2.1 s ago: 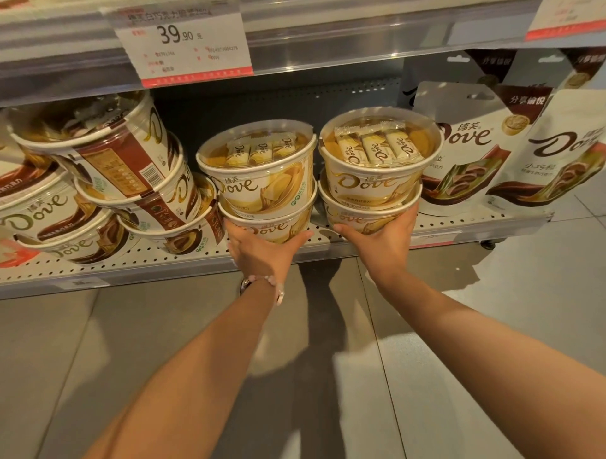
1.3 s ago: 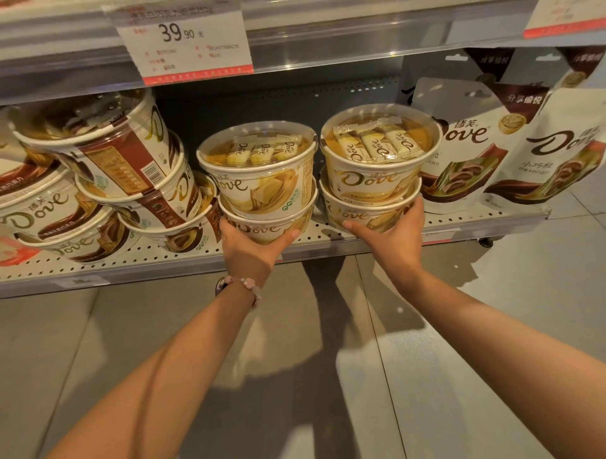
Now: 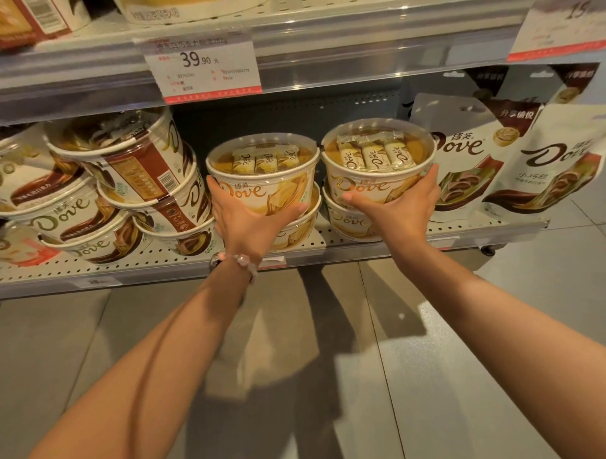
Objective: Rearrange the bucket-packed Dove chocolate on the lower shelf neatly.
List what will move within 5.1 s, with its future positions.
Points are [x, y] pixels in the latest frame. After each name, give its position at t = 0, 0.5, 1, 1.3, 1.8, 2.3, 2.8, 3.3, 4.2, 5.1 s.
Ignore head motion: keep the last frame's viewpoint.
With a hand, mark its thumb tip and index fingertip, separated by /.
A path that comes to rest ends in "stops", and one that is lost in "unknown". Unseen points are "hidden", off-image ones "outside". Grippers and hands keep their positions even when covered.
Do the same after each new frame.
white and brown Dove tub: [99, 242] [99, 242] [99, 242] [99, 242] [99, 242] [99, 242] [86, 235] [87, 241] [81, 240] [77, 243]
white and brown Dove tub: [159, 205] [159, 205] [159, 205] [159, 205] [159, 205] [159, 205] [172, 208] [177, 208] [184, 207] [179, 207]
white and brown Dove tub: [33, 170] [33, 170] [33, 170] [33, 170] [33, 170] [33, 170] [46, 170] [45, 171] [46, 169] [52, 169]
white and brown Dove tub: [123, 156] [123, 156] [123, 156] [123, 156] [123, 156] [123, 156] [144, 161] [153, 161] [164, 159] [163, 158]
left hand: [308, 203]/[212, 168] [298, 202]/[226, 176] [300, 205]/[235, 178] [304, 203]/[242, 180] [184, 244]/[176, 230] [98, 236]/[41, 223] [118, 236]/[42, 223] [108, 239]/[49, 222] [117, 240]/[55, 227] [112, 249]/[66, 221]
right hand: [346, 190]/[436, 159] [342, 185]/[419, 156] [341, 185]/[422, 155] [341, 185]/[425, 157] [287, 205]/[353, 167] [163, 244]/[205, 215] [149, 243]/[220, 205] [158, 239]/[223, 207] [157, 238]/[225, 210] [159, 243]/[224, 208]

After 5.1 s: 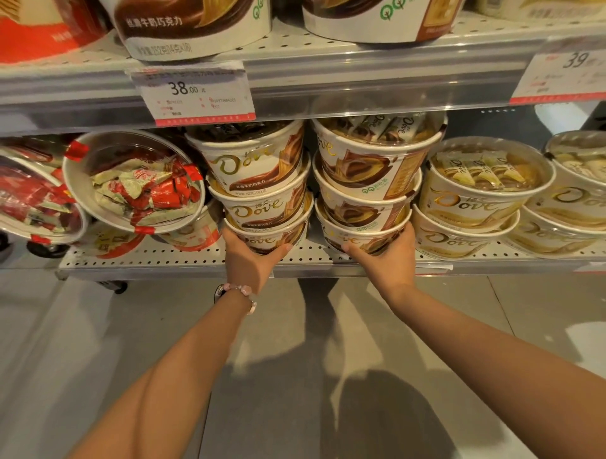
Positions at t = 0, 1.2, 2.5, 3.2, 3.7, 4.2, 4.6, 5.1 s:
white and brown Dove tub: [366, 206] [367, 202] [367, 202] [367, 202] [355, 202] stops
left hand: [290, 242]/[242, 211] [289, 205]/[211, 182] [291, 207]/[217, 185] [300, 208]/[221, 191] [291, 178]/[193, 154] [295, 154]/[188, 152] [298, 157]/[192, 148] [299, 158]/[198, 145]
right hand: [343, 242]/[400, 211] [357, 212]/[410, 168] [342, 210]/[408, 174] [339, 212]/[410, 176] [342, 175]/[447, 139] [337, 162]/[437, 131] [342, 165]/[426, 131] [340, 166]/[421, 134]

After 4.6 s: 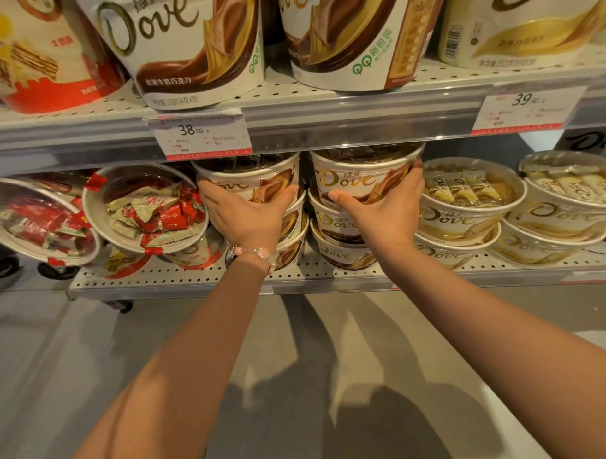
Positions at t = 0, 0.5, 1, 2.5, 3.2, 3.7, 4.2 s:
white and brown Dove tub: [365, 175] [364, 176] [366, 173] [350, 22] stops
white and brown Dove tub: [180, 52] [180, 52] [180, 52] [197, 70] [186, 58] [180, 53] [174, 40]
white and brown Dove tub: [360, 44] [360, 44] [360, 44] [358, 66] [354, 58] [352, 52] [352, 39]
left hand: [292, 182]/[197, 177] [293, 183]/[202, 173] [290, 184]/[202, 173] [237, 45]/[74, 7] [240, 46]/[70, 1] [234, 49]/[85, 3] [234, 55]/[65, 2]
right hand: [332, 188]/[407, 156] [330, 190]/[403, 159] [340, 188]/[399, 154] [324, 38]/outside [288, 48]/outside [303, 50]/outside [290, 58]/outside

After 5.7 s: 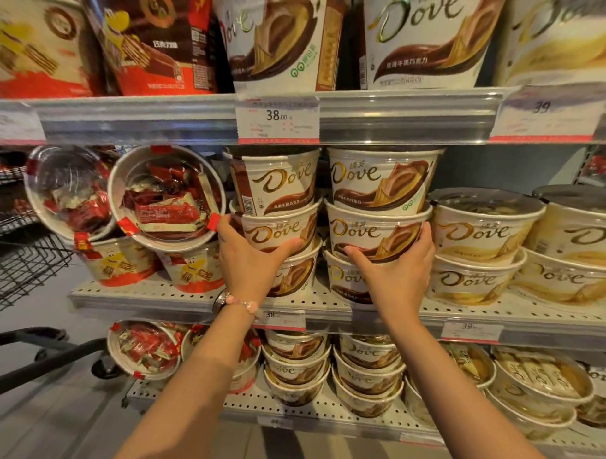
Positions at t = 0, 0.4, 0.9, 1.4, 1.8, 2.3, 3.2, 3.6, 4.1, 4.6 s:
left hand: [299, 239]/[234, 210] [294, 240]/[235, 208] [308, 236]/[230, 217] [298, 238]/[230, 209] [312, 240]/[228, 213] [305, 241]/[230, 210] [304, 188]/[219, 151] [293, 187]/[218, 145] [313, 225]/[233, 173] [305, 228]/[234, 175]
right hand: [347, 246]/[424, 218] [347, 247]/[426, 219] [343, 246]/[423, 217] [345, 246]/[420, 212] [346, 247]/[423, 213] [347, 246]/[422, 212] [357, 191]/[439, 164] [360, 192]/[432, 165] [346, 225]/[421, 181] [350, 224]/[421, 182]

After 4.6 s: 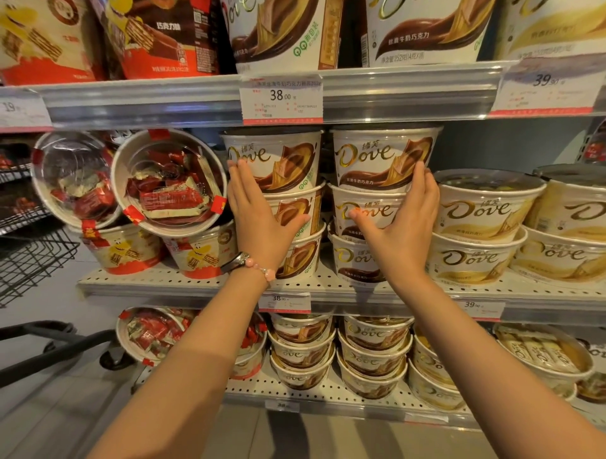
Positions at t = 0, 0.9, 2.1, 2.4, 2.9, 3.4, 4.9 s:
red and cream wafer tub: [150, 334] [150, 334] [142, 326] [156, 327] stops
red and cream wafer tub: [246, 333] [246, 333] [232, 318] [238, 323] [239, 325] [245, 320] [241, 319]
left hand: [309, 211]/[239, 159] [140, 332]/[120, 332] [142, 333]/[125, 320] [152, 322]/[146, 315] [173, 343]/[141, 319] [182, 348]/[151, 323] [178, 347]/[145, 329]
right hand: [354, 205]/[423, 161] [248, 358]/[247, 359] [241, 324]/[244, 324] [243, 313]/[244, 317] [224, 360]/[251, 322] [223, 353]/[259, 323] [215, 355]/[252, 328]

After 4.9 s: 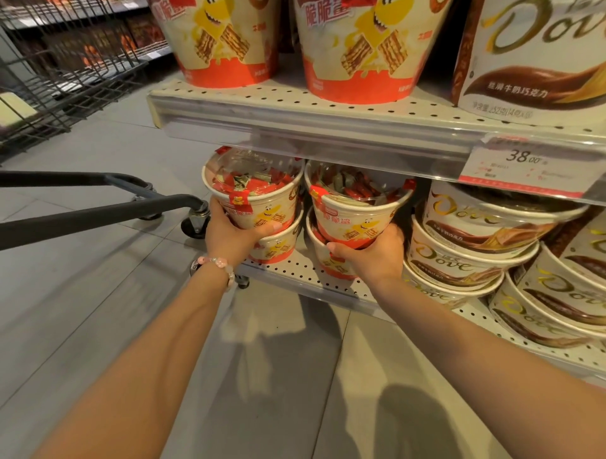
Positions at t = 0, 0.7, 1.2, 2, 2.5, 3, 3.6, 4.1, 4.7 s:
red and cream wafer tub: [358, 203] [357, 206] [356, 204] [344, 210] stops
left hand: [281, 224]/[236, 193] [280, 224]/[236, 193] [279, 220]/[228, 196] [258, 197]/[242, 206] outside outside outside outside outside
right hand: [326, 243]/[373, 218] [329, 245]/[382, 215] [320, 238]/[383, 217] [343, 203]/[376, 162] outside outside outside outside outside

